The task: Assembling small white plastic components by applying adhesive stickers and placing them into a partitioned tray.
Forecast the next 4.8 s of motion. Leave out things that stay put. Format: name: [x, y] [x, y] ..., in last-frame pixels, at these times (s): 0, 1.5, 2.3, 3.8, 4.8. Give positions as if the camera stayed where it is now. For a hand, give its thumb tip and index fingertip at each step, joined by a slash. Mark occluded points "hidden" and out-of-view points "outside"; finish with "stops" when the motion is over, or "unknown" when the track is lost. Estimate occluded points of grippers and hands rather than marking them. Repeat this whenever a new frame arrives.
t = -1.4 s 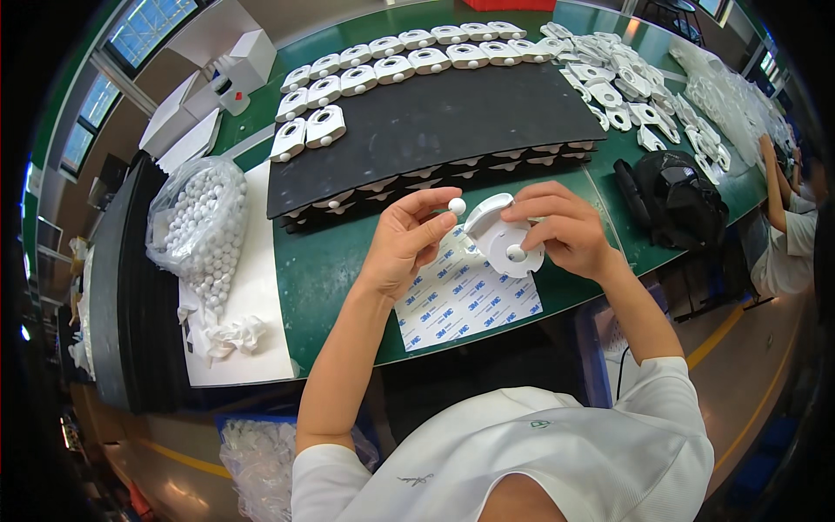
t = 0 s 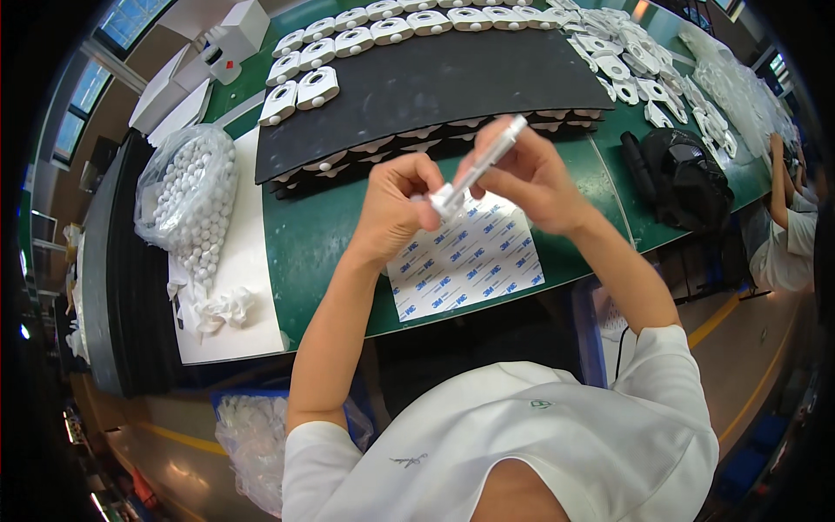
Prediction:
white plastic plate with round hole: [483, 164] [371, 71] stops
white plastic plate with round hole: hidden hidden [621, 107] [538, 173] [476, 205]
small white ball: [437, 202] [374, 88] stops
small white ball: hidden hidden [333, 151] [387, 132] [389, 133]
left hand: [455, 204]/[435, 193] [329, 162]/[319, 129] [313, 136]/[342, 126] [375, 135]/[389, 131] [377, 136]/[393, 128]
right hand: [479, 177]/[476, 150] [659, 82]/[662, 62] [652, 136]/[645, 99] [561, 181]/[552, 163] [498, 198]/[489, 189]

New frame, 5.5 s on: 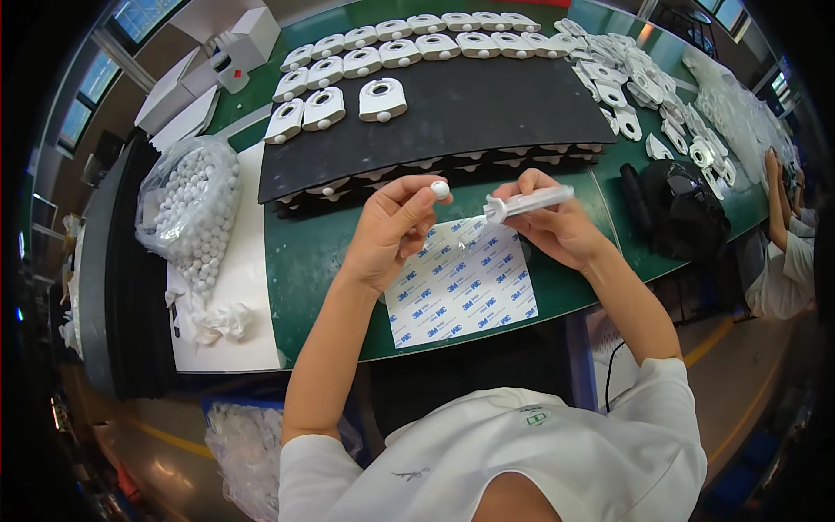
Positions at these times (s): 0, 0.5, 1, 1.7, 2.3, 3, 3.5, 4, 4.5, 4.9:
white plastic plate with round hole: [528, 204] [499, 228] [504, 183] [488, 197] [418, 86] [411, 86] stops
white plastic plate with round hole: hidden hidden hidden hidden hidden hidden [656, 114] [536, 200] [475, 227] [470, 229]
small white ball: [441, 189] [448, 194] [452, 201] [459, 236] [423, 103] [415, 101] stops
small white ball: hidden hidden hidden hidden [407, 221] [411, 207] [411, 196] [411, 183] [415, 176] [416, 176]
left hand: [433, 191]/[442, 182] [448, 207]/[449, 182] [459, 217]/[447, 194] [472, 244]/[450, 203] [422, 183]/[432, 182] [409, 180]/[431, 188] [422, 185]/[419, 200] [402, 166]/[427, 167] [414, 179]/[416, 169] [415, 179]/[418, 169]
right hand: [523, 208]/[527, 194] [519, 237]/[526, 237] [504, 191]/[500, 179] [493, 209]/[484, 181] [429, 81]/[434, 86] [615, 111]/[632, 102] [667, 102]/[670, 101] [570, 201]/[562, 190] [487, 223]/[479, 218] [480, 222]/[472, 217]

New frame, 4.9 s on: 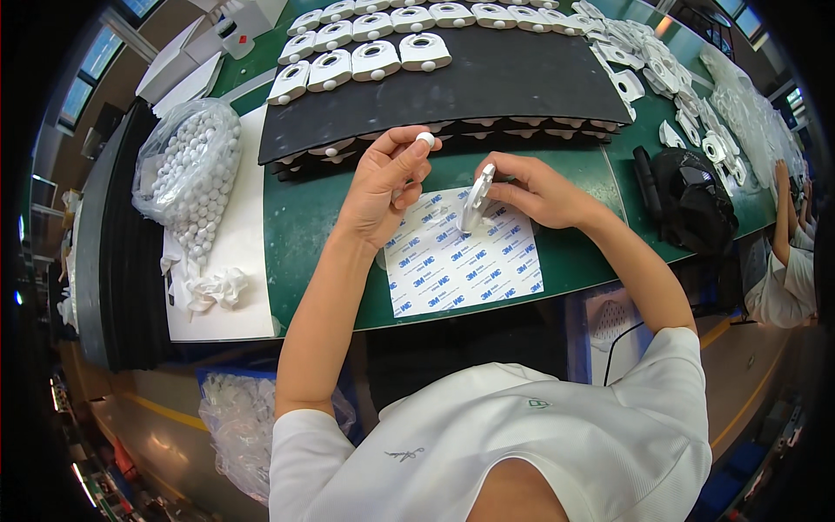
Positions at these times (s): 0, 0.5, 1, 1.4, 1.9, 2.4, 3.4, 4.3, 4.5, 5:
white plastic plate with round hole: [478, 198] [475, 205] [517, 159] [528, 170] [498, 187] [509, 131] [490, 132] [465, 45] stops
small white ball: [425, 140] [432, 143] [439, 146] [451, 150] [449, 145] [458, 151] [470, 166] [479, 57] stops
small white ball: hidden hidden hidden hidden hidden hidden hidden [423, 195] [431, 182] [438, 157]
right hand: [488, 192]/[480, 187] [485, 200]/[473, 195] [511, 171]/[506, 162] [522, 180]/[531, 162] [514, 195]/[525, 191] [510, 148]/[501, 130] [499, 155]/[487, 131] [482, 35]/[484, 30] [594, 37]/[585, 29] [649, 93]/[648, 91]

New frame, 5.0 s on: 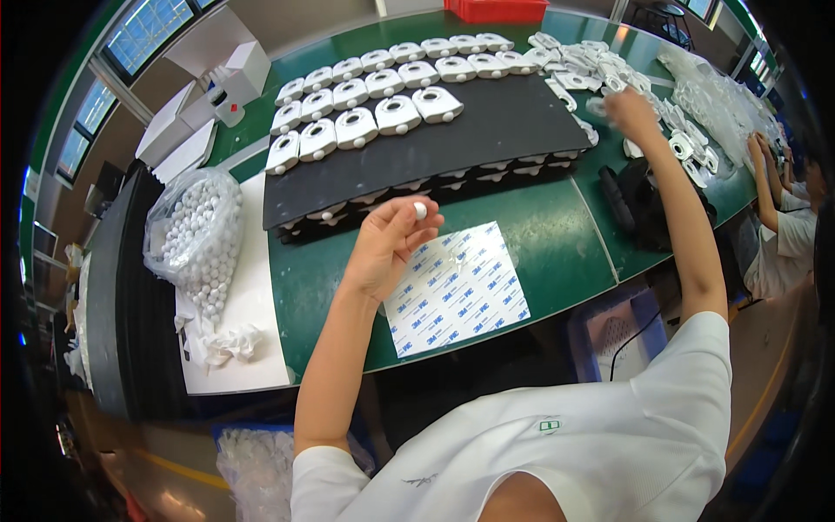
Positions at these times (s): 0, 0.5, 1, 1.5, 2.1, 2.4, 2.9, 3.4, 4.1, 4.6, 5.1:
white plastic plate with round hole: [600, 107] [483, 217] [462, 236] [469, 243] [456, 275] [485, 224] [493, 246] [495, 238] [500, 204] [496, 208] [391, 201]
small white ball: [419, 210] [406, 192] [406, 195] [406, 195] [407, 194] [415, 200] [441, 214] [444, 214] [456, 223] [469, 246] [375, 243]
left hand: [416, 206]/[426, 200] [400, 193]/[408, 181] [399, 198]/[406, 185] [401, 198]/[405, 188] [401, 199]/[407, 184] [411, 205]/[417, 190] [438, 226]/[439, 202] [440, 225]/[444, 204] [457, 234]/[455, 216] [464, 260]/[423, 246] [223, 326]/[214, 319]
right hand: [609, 109]/[609, 108] [504, 222]/[494, 212] [481, 239]/[474, 231] [483, 236]/[474, 230] [479, 262]/[464, 263] [486, 233]/[480, 226] [505, 249]/[514, 240] [497, 249]/[509, 233] [499, 207]/[500, 200] [489, 220]/[490, 200] [404, 221]/[391, 192]

